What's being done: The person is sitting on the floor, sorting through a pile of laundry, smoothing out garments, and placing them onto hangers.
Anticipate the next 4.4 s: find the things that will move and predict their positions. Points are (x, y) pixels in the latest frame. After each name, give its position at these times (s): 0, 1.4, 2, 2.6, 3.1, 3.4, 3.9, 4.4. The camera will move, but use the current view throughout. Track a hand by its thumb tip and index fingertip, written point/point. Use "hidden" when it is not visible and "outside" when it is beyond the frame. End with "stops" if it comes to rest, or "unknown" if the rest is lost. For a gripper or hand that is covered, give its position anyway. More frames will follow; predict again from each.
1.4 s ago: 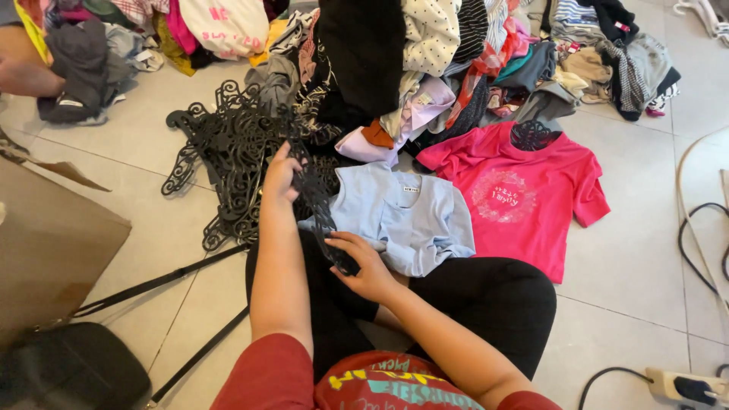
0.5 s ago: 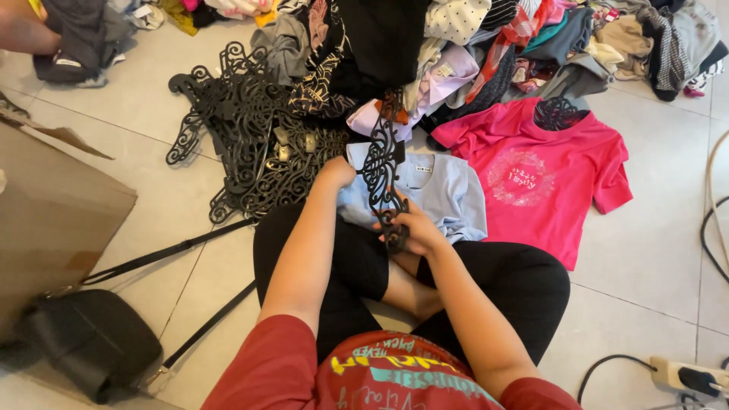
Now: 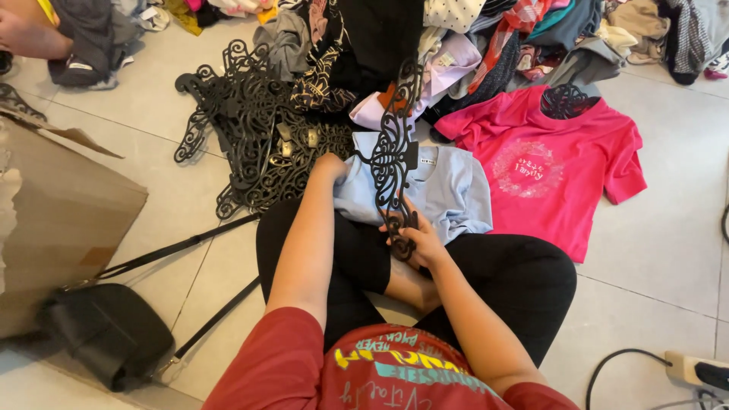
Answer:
black ornate plastic hanger: (393, 159) (428, 120) (432, 137) (450, 152) (480, 144) (476, 140) (486, 134) (451, 141)
light blue sleeveless top: (421, 191) (401, 169) (401, 169) (401, 169) (393, 171) (393, 179) (396, 180) (409, 186)
left hand: (346, 167)/(337, 170) (305, 106)/(358, 103) (345, 112)/(360, 113) (447, 198)/(456, 188) (442, 201)/(447, 179) (432, 246)/(423, 214) (428, 242)/(409, 225) (381, 153)/(373, 138)
right hand: (399, 232)/(401, 193) (473, 177)/(473, 138) (459, 177)/(491, 138) (481, 163)/(457, 162) (489, 171)/(487, 162) (487, 173)/(486, 162) (488, 173)/(490, 164) (476, 164)/(475, 158)

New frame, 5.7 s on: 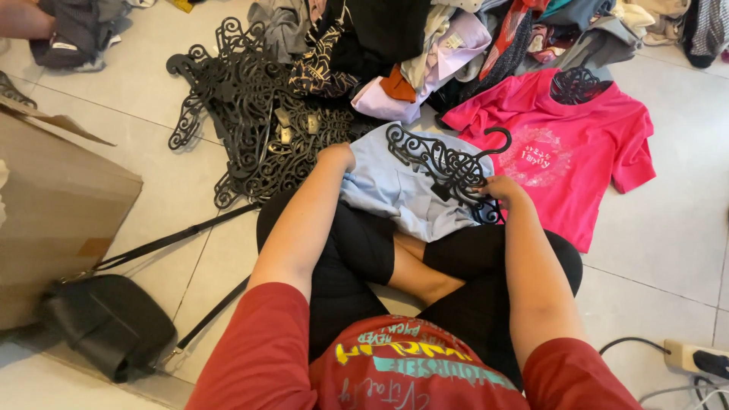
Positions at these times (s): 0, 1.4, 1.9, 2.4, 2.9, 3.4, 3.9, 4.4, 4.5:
black ornate plastic hanger: (456, 170) (475, 158) (475, 156) (467, 160) (494, 147) (504, 139) (491, 144) (478, 150) (473, 155)
light blue sleeveless top: (408, 188) (415, 179) (411, 180) (418, 180) (421, 174) stops
left hand: (346, 166)/(343, 148) (387, 154)/(395, 153) (357, 133)/(352, 119) (380, 141)/(384, 126) (376, 139)/(376, 136) (367, 141)/(374, 120) (379, 137)/(380, 132) (376, 136)/(371, 140) (380, 132)/(372, 136)
right hand: (481, 189)/(481, 185) (493, 163)/(504, 171) (496, 161)/(505, 169) (487, 165)/(496, 173) (511, 155)/(522, 167) (521, 150)/(534, 171) (507, 150)/(525, 171) (496, 154)/(521, 170) (491, 156)/(515, 170)

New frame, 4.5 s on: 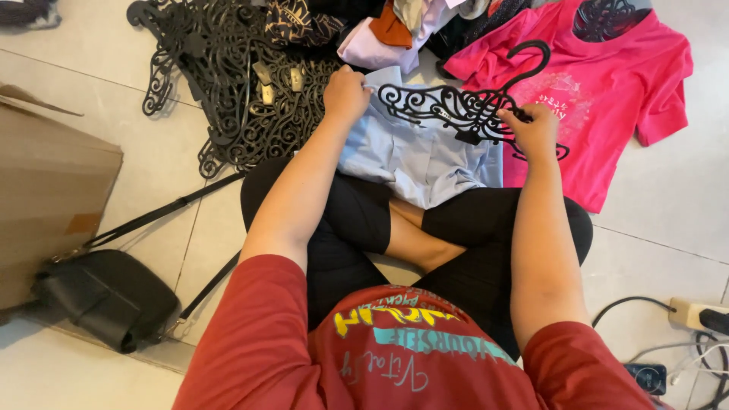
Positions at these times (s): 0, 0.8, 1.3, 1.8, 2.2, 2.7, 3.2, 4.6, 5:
black ornate plastic hanger: (478, 112) (475, 110) (472, 109) (457, 116) (445, 119) (446, 117) (428, 93) (402, 76) (394, 78)
left hand: (371, 88)/(362, 93) (370, 101)/(376, 89) (371, 96)/(365, 97) (403, 104)/(398, 105) (416, 119)/(421, 112) (416, 114)/(413, 109) (388, 91)/(388, 89) (363, 77)/(366, 79) (355, 78)/(358, 82)
right hand: (500, 112)/(527, 128) (493, 111)/(512, 119) (490, 114)/(505, 124) (477, 116)/(493, 119) (460, 119)/(479, 119) (459, 118)/(478, 116) (479, 105)/(492, 109) (449, 130)/(466, 126) (485, 124)/(489, 119)

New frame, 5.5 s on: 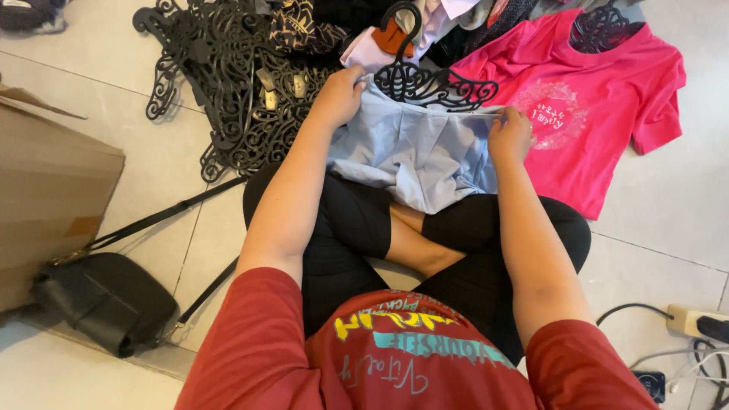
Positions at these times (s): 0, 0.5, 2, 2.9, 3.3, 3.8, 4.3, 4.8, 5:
black ornate plastic hanger: (401, 82) (402, 84) (427, 108) (416, 144) (419, 147) (415, 147) stops
light blue sleeveless top: (410, 148) (412, 148) (407, 147) (410, 136) stops
left hand: (362, 82)/(364, 87) (362, 83)/(367, 83) (385, 90)/(397, 88) (406, 150)/(408, 137) (415, 155)/(430, 131) (411, 150)/(429, 131) (424, 165)/(424, 161) (425, 178)/(423, 176) (426, 184)/(423, 179)
right hand: (500, 124)/(499, 117) (489, 112)/(498, 110) (476, 131)/(477, 122) (438, 155)/(452, 155) (432, 149)/(440, 129) (417, 173)/(421, 155) (455, 131)/(453, 122) (436, 141)/(431, 128) (434, 137)/(426, 128)

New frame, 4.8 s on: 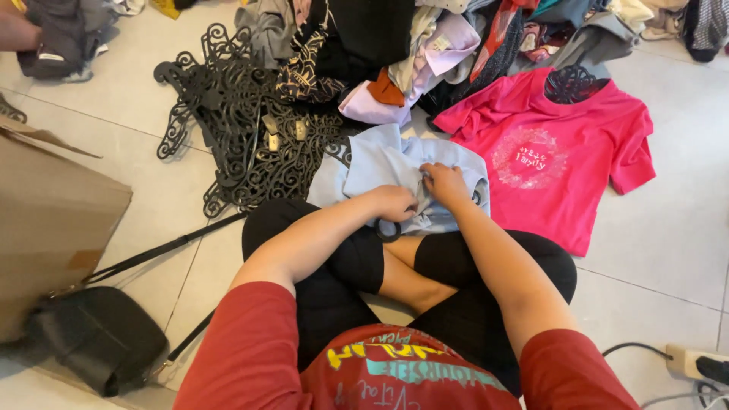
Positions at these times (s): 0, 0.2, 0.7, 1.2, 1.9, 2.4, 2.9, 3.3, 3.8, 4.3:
left hand: (415, 213)/(414, 212) (416, 219)/(413, 214) (426, 171)/(420, 168) (420, 170)/(419, 170) (423, 176)/(423, 174) (418, 207)/(420, 206) (354, 175)/(362, 159) (365, 203)/(379, 187) (364, 181)/(376, 177) (365, 171)/(371, 171)
right hand: (426, 179)/(421, 167) (423, 176)/(416, 168) (425, 174)/(423, 168) (425, 173)/(421, 163) (430, 169)/(427, 167) (430, 168)/(428, 165) (454, 163)/(451, 149) (455, 197)/(452, 185) (445, 212)/(437, 191) (441, 209)/(434, 192)

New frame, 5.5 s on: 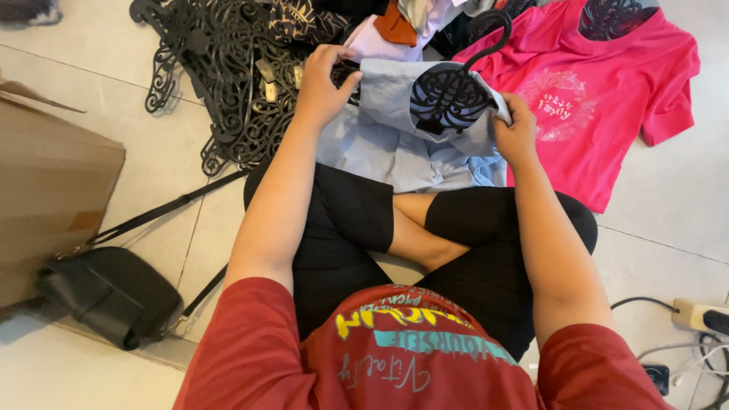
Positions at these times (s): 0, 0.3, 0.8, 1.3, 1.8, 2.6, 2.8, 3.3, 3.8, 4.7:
black ornate plastic hanger: (449, 97) (440, 104) (435, 103) (432, 93) (434, 96) (436, 103) (434, 102) (433, 103) (433, 107) (441, 125)
left hand: (358, 73)/(354, 59) (389, 106)/(392, 75) (373, 86)/(373, 93) (365, 76)/(360, 86) (367, 80)/(365, 88) (373, 84)/(370, 91) (371, 83)/(368, 89) (372, 83)/(369, 90) (373, 85)/(370, 90) (390, 103)/(389, 98)
right hand: (497, 116)/(494, 98) (492, 117)/(488, 100) (500, 109)/(511, 103) (521, 101)/(532, 84) (528, 96)/(529, 93) (487, 114)/(499, 91) (507, 115)/(509, 94) (497, 108)/(498, 105) (498, 108)/(491, 102) (462, 125)/(466, 117)

